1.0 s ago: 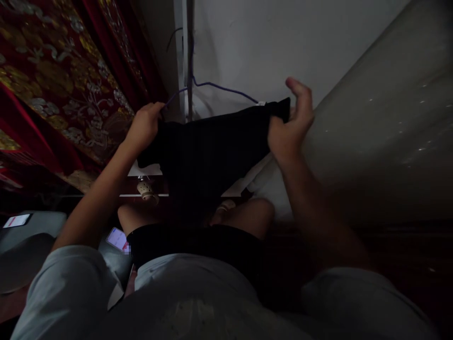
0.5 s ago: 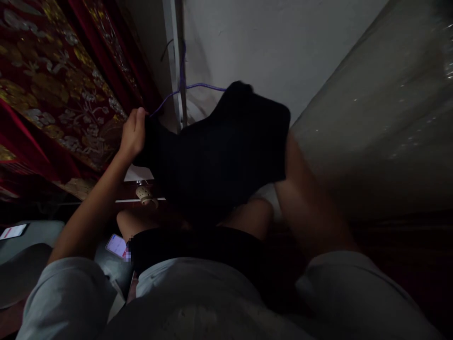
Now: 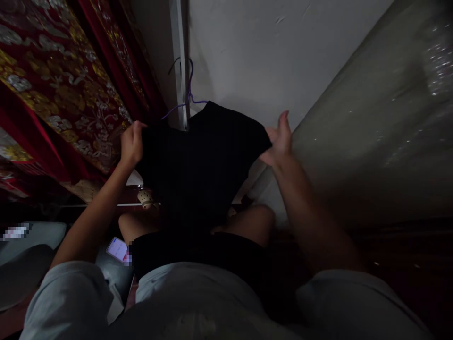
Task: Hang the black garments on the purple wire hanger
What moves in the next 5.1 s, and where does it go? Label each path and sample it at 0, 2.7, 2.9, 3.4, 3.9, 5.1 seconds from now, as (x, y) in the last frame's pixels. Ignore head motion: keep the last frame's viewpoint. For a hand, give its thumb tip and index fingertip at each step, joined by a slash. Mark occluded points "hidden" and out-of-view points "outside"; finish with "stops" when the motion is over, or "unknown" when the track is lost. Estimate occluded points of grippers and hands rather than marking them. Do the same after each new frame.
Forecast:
black short-sleeved top: (198, 161) (194, 161) (191, 161) stops
left hand: (137, 119)/(148, 128) (185, 187)/(177, 189) (186, 199)/(184, 202) (196, 200)/(185, 189) (195, 204)/(194, 206) (195, 197)/(194, 196)

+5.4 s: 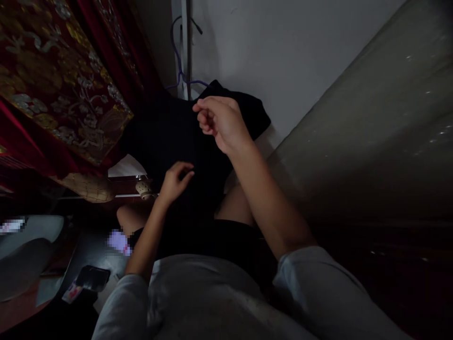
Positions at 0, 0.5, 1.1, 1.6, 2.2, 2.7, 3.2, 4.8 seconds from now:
black short-sleeved top: (190, 149) (185, 148) (191, 152) (188, 192) (195, 194) (194, 177) (189, 169) (202, 149)
left hand: (194, 171)/(193, 165) (172, 103)/(170, 107) (145, 179)/(150, 184) (173, 177)/(175, 180) (187, 182)/(189, 172) (163, 201)/(163, 201) (143, 146)/(140, 155) (148, 93)/(149, 101)
right hand: (195, 98)/(195, 111) (184, 129)/(189, 136) (185, 165)/(186, 173) (200, 178)/(200, 181) (195, 176)/(195, 180) (205, 131)/(201, 126) unknown

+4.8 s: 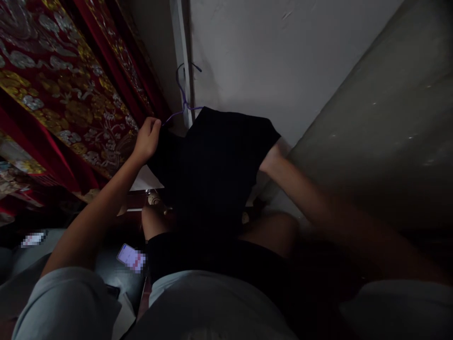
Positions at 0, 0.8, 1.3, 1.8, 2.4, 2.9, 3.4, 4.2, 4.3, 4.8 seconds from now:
black short-sleeved top: (209, 165) (181, 192) (183, 224) (206, 167) (195, 168) (196, 165) (196, 166) (199, 163) stops
purple wire hanger: (187, 113) (160, 134) (220, 156) (225, 96) (199, 124) stops
left hand: (160, 120)/(160, 126) (171, 130)/(171, 132) (221, 156)/(230, 144) unknown
right hand: (254, 124)/(239, 144) (193, 196)/(187, 194) (199, 178)/(202, 147) (244, 139)/(266, 110) (225, 163)/(245, 137) (206, 189)/(206, 196) (218, 194)/(218, 202) (206, 201)/(208, 207) (206, 201)/(206, 207) (213, 174)/(215, 180)

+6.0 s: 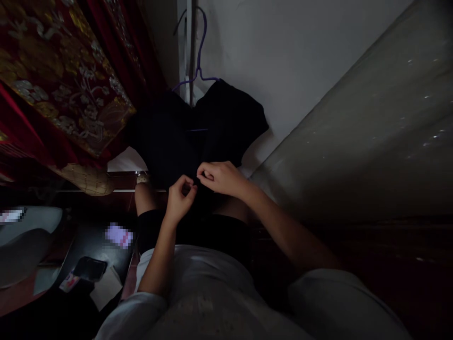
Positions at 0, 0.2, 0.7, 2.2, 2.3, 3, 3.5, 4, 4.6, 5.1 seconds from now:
black short-sleeved top: (197, 142) (191, 144) (195, 147) (194, 145) (201, 143) (196, 162) (183, 196) (180, 198) (190, 169) (197, 164)
left hand: (196, 186)/(194, 186) (196, 189)/(195, 189) (201, 192)/(205, 184) (127, 157)/(134, 160) unknown
right hand: (200, 176)/(199, 178) (204, 151)/(203, 152) (206, 100)/(211, 105) (203, 171)/(207, 177) (215, 168)/(219, 174) (208, 175)/(211, 178) (199, 181)/(197, 181) unknown

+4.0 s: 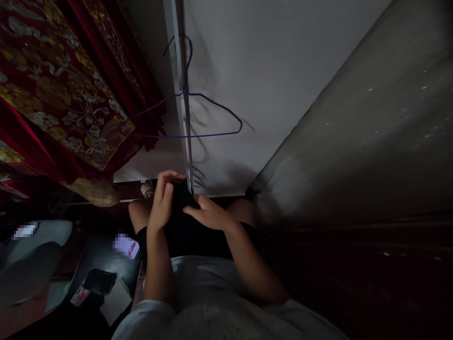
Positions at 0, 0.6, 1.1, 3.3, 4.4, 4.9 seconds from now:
black short-sleeved top: (183, 206) (191, 176) (198, 171) (203, 159) (167, 211) (155, 175)
purple wire hanger: (186, 111) (186, 111) (186, 111) (188, 104) (159, 133) (115, 119)
left hand: (174, 184)/(183, 181) (173, 191)/(166, 195) (153, 162)/(150, 162) (160, 102)/(157, 111) (178, 149)/(185, 149) (119, 114)/(108, 138)

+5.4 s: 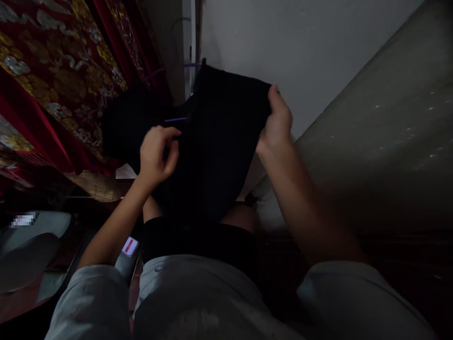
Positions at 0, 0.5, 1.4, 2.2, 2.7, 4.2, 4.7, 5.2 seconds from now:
black short-sleeved top: (195, 146) (200, 161) (196, 154) (201, 154) (197, 161) (197, 171) (177, 175) (163, 191)
purple wire hanger: (177, 80) (190, 104) stops
left hand: (175, 144)/(179, 134) (198, 189)/(194, 190) (201, 184)/(203, 182) (190, 122)/(187, 126) (189, 129)/(185, 132) (144, 123)/(143, 124) unknown

